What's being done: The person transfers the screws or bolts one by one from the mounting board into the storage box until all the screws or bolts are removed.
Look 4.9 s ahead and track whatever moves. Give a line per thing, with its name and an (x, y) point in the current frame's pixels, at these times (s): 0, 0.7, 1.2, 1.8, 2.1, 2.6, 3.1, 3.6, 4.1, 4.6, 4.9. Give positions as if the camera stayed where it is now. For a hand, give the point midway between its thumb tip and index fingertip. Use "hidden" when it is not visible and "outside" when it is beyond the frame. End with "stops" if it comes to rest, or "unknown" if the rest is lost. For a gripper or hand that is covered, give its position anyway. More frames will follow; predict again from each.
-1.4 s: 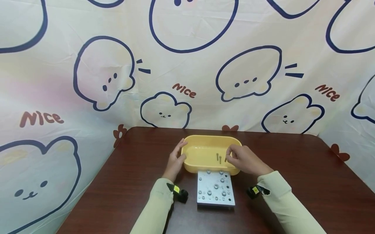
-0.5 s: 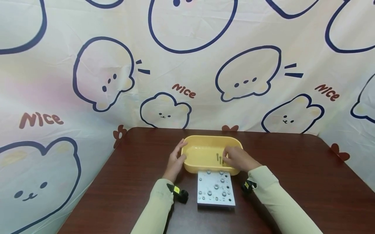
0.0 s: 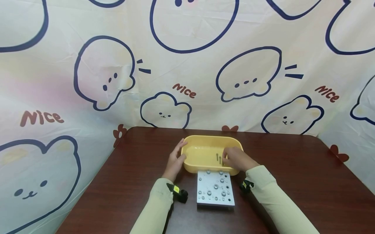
right hand: (220, 160) (220, 161) (219, 160) (219, 159) (219, 155) (220, 158) (215, 173) (212, 185) stops

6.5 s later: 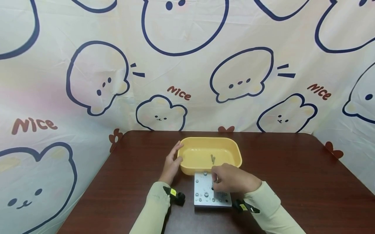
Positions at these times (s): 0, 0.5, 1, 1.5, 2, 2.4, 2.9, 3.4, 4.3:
thick silver bolt: (213, 185) (213, 179) (216, 171) (221, 163) (221, 158) (219, 157) (218, 160) (218, 163) (217, 163)
right hand: (211, 185) (210, 178) (215, 170) (220, 161) (220, 157) (217, 156) (216, 156) (215, 160) (214, 161)

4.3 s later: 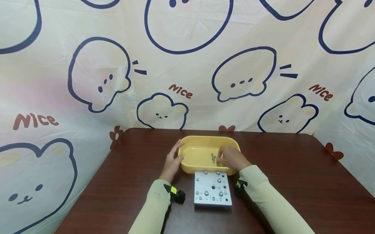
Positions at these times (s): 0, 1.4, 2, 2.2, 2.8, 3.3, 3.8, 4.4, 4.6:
right hand: (215, 160) (214, 158) (215, 151) (216, 150) (209, 168) (208, 194) (211, 199) stops

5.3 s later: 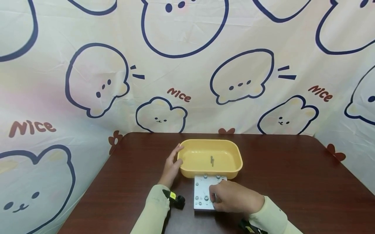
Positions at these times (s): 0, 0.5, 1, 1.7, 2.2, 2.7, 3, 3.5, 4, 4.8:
small metal screw: (213, 203) (213, 203) (213, 201) (213, 200) (213, 199) (214, 197) (217, 187) (220, 168) (219, 161) (219, 160)
right hand: (209, 205) (209, 204) (208, 202) (209, 199) (209, 198) (210, 193) (215, 185) (218, 166) (217, 159) (217, 156)

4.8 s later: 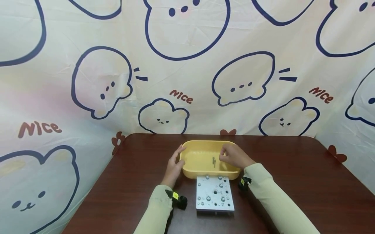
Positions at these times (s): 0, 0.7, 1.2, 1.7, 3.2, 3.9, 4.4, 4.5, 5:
right hand: (218, 157) (218, 160) (218, 160) (218, 160) (209, 161) (201, 190) (199, 205) stops

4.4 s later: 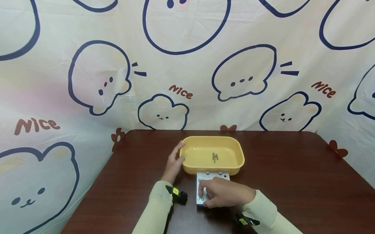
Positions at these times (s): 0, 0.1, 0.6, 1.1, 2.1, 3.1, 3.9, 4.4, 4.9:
thin metal screw: (202, 199) (202, 199) (202, 199) (203, 199) (202, 197) (202, 194) (202, 192) (202, 188) (207, 177)
right hand: (198, 201) (198, 201) (199, 201) (199, 200) (198, 198) (197, 195) (197, 191) (198, 184) (204, 174)

